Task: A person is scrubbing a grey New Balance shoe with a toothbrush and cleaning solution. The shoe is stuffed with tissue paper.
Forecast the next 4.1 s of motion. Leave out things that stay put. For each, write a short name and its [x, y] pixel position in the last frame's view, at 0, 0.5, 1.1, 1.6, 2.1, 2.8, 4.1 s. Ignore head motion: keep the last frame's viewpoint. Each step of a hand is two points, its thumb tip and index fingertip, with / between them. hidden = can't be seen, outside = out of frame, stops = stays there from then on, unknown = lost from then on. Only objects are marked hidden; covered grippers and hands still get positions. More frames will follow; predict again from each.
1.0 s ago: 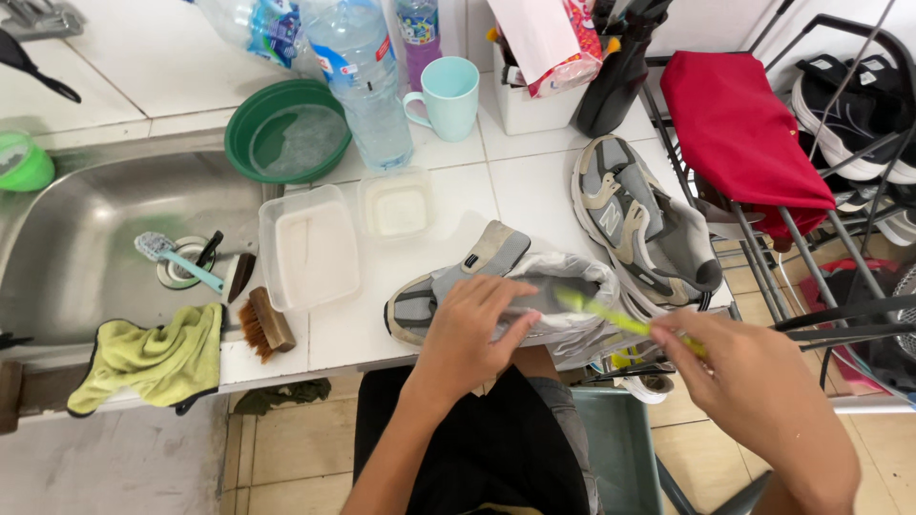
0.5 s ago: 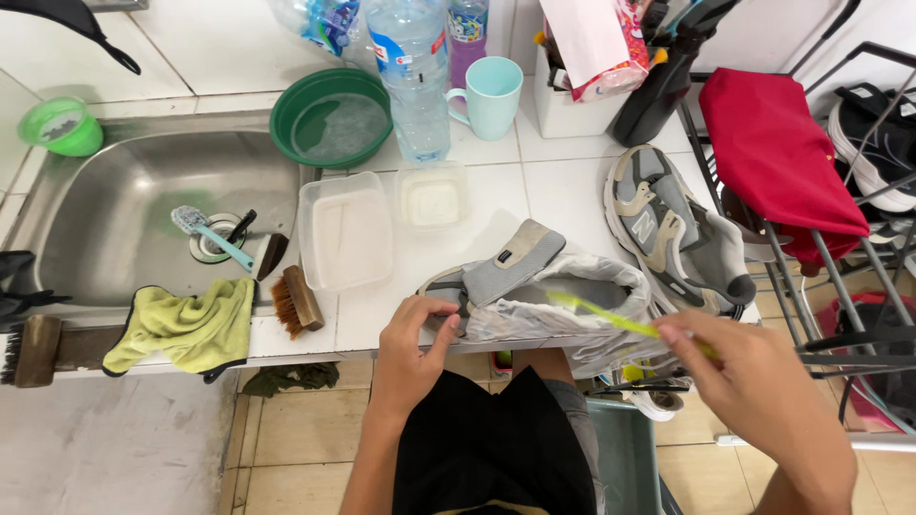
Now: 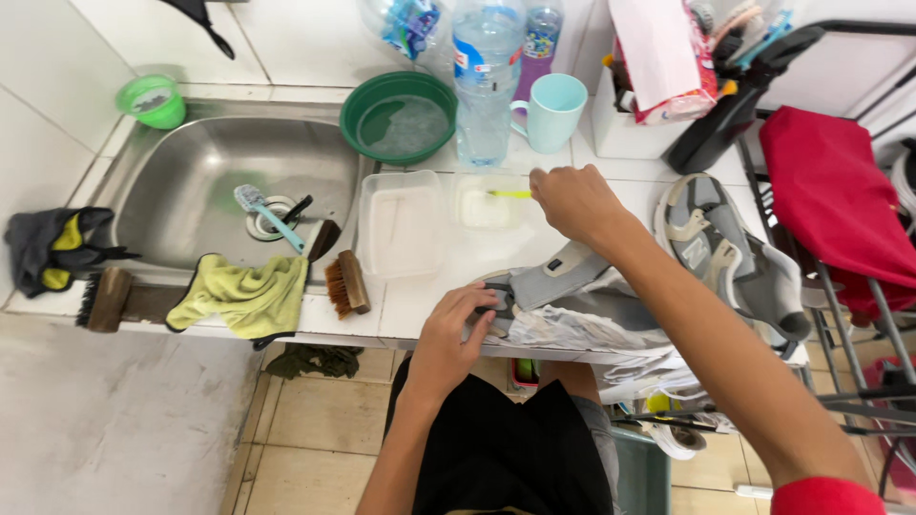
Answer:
lime green toothbrush: [527, 195] [578, 290] [553, 345] [639, 351] [673, 350] [703, 360] [539, 212]
left hand: [493, 312]/[497, 304] [485, 312]/[485, 298] [486, 309]/[486, 298] [489, 311]/[489, 299] [491, 310]/[490, 298] [579, 343]/[588, 329] [617, 344]/[616, 336]
right hand: [539, 192]/[538, 187] [601, 289]/[603, 281] [582, 335]/[584, 341] [652, 356]/[666, 351] [696, 347]/[725, 357] [736, 380]/[731, 401] [557, 200]/[574, 216]

